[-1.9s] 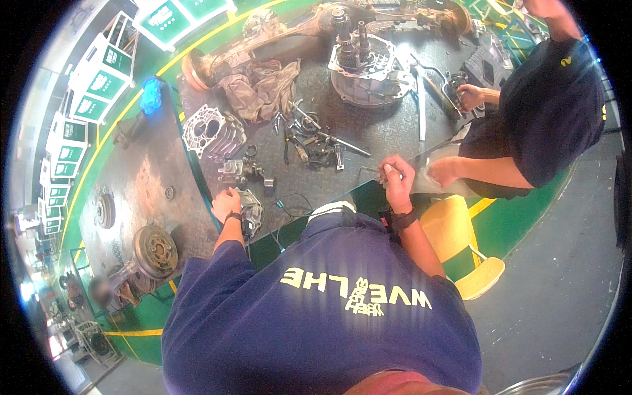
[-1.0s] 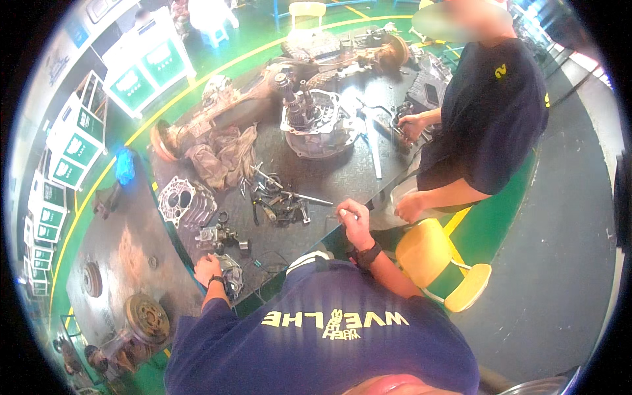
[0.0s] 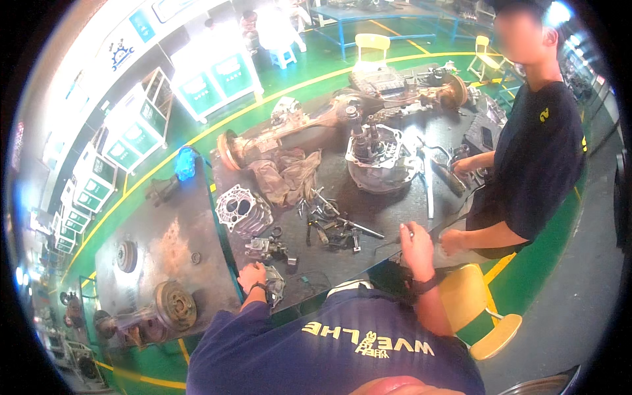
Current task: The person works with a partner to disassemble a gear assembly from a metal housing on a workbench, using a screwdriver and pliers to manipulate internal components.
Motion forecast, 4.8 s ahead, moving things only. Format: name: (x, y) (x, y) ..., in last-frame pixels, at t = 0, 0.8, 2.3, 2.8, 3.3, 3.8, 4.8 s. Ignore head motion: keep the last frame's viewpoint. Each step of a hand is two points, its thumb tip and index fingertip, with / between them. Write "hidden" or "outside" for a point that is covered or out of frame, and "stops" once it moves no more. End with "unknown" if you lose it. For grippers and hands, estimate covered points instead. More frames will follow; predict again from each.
long screwdriver with dark handle: (408, 233) (338, 189) (361, 236) (359, 237) (358, 238) (353, 198) (379, 255)
right hand: (404, 226)/(407, 231) (373, 239)/(379, 219) (363, 243)/(371, 243) (360, 245)/(368, 243) (359, 245)/(366, 241) (379, 240)/(380, 223) (389, 256)/(392, 254)

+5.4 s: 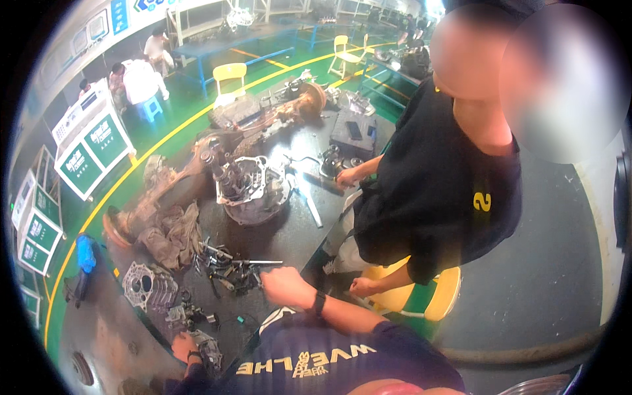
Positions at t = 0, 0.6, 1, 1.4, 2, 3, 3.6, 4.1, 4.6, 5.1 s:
long screwdriver with dark handle: (260, 281) hidden hidden hidden hidden hidden (352, 298) (333, 248) (289, 279) hidden
right hand: (270, 289)/(272, 285) (248, 297)/(252, 294) (254, 290)/(258, 287) (253, 292)/(254, 286) (255, 285)/(256, 280) (266, 286)/(268, 282) (357, 277)/(362, 272) (340, 264)/(345, 266) (299, 284)/(303, 285) (276, 287)/(279, 284)

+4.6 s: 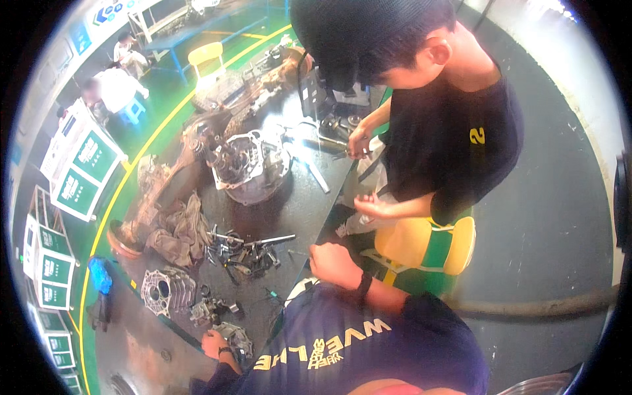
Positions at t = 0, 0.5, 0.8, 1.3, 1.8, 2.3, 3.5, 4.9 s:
right hand: (315, 259)/(319, 259) (292, 266)/(294, 263) (293, 264)/(296, 263) (289, 266)/(292, 264) (291, 263)/(293, 263) (286, 266)/(292, 265) (292, 262)/(293, 257) (293, 276)/(291, 273)

